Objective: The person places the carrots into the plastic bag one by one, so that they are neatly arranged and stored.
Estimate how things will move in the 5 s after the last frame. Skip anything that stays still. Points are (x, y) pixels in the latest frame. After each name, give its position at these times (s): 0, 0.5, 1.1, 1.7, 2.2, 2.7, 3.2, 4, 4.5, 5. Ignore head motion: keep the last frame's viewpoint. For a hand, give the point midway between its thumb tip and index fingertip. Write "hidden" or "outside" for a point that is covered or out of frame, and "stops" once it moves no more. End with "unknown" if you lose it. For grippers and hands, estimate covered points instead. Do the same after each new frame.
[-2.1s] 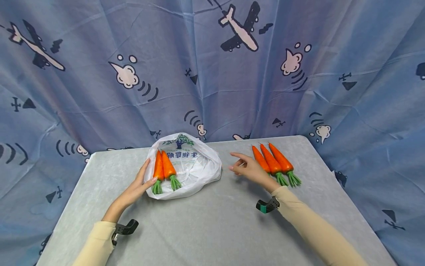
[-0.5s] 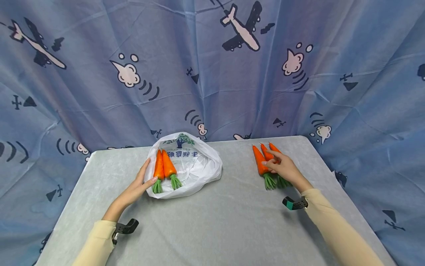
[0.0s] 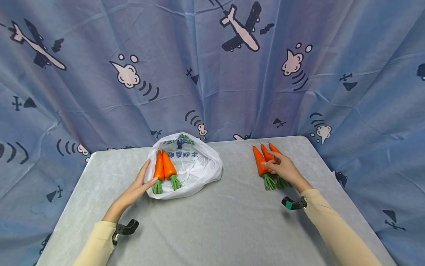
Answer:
orange carrot with green top: (261, 163) (260, 164) (258, 164) (259, 164) (259, 164) (258, 164) (254, 164) stops
right hand: (271, 157) (269, 157) (266, 157) (267, 157) (268, 158) (266, 158) (262, 159) stops

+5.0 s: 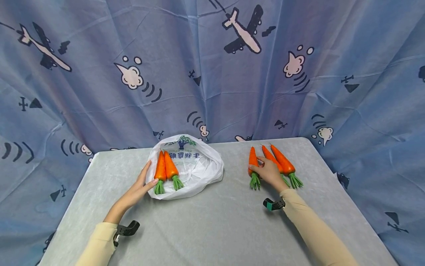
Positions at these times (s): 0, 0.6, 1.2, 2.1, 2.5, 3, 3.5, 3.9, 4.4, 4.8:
orange carrot with green top: (253, 165) (252, 163) (246, 161) (233, 160) (225, 160) (216, 162) (206, 163) (200, 163) (194, 160) (189, 160)
right hand: (260, 161) (260, 160) (253, 159) (239, 157) (231, 158) (222, 159) (213, 161) (207, 162) (201, 158) (196, 158)

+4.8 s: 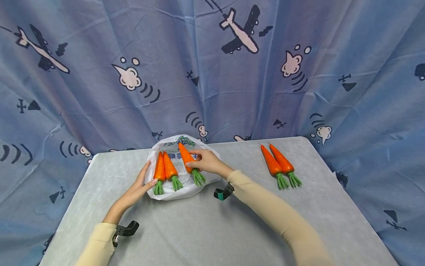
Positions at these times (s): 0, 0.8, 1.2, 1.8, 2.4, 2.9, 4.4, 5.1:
orange carrot with green top: (188, 160) (181, 161) (180, 161) (178, 165) stops
right hand: (195, 158) (187, 158) (186, 159) (185, 163) (186, 163) (186, 163) (186, 163) (189, 160)

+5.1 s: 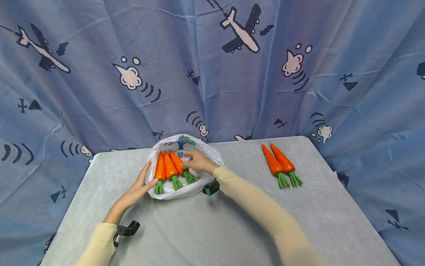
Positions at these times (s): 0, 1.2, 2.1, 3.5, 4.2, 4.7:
right hand: (189, 160) (230, 152) (268, 150) (279, 155) (277, 156) (274, 158)

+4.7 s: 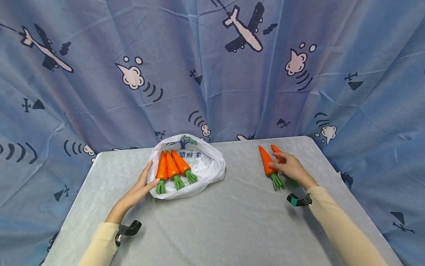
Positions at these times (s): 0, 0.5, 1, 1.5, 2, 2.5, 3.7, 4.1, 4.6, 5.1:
orange carrot with green top: (268, 163) (266, 164) (266, 163) (265, 163) (266, 163) (264, 162) (249, 158) (244, 158) (237, 158) (231, 158)
right hand: (277, 158) (274, 161) (272, 162) (272, 162) (272, 162) (271, 160) (255, 156) (249, 156) (243, 156) (237, 157)

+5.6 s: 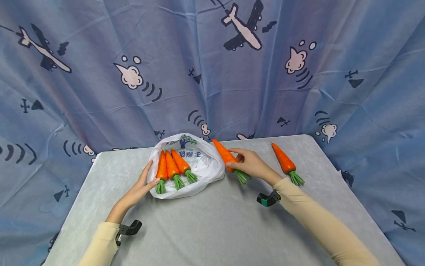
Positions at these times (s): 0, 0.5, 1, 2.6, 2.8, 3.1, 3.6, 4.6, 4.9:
orange carrot with green top: (228, 158) (222, 159) (217, 160) (198, 157) (196, 156) (195, 156) (191, 155) (191, 160) (191, 160)
right hand: (234, 157) (228, 158) (223, 159) (203, 155) (201, 154) (199, 153) (196, 153) (198, 158) (198, 159)

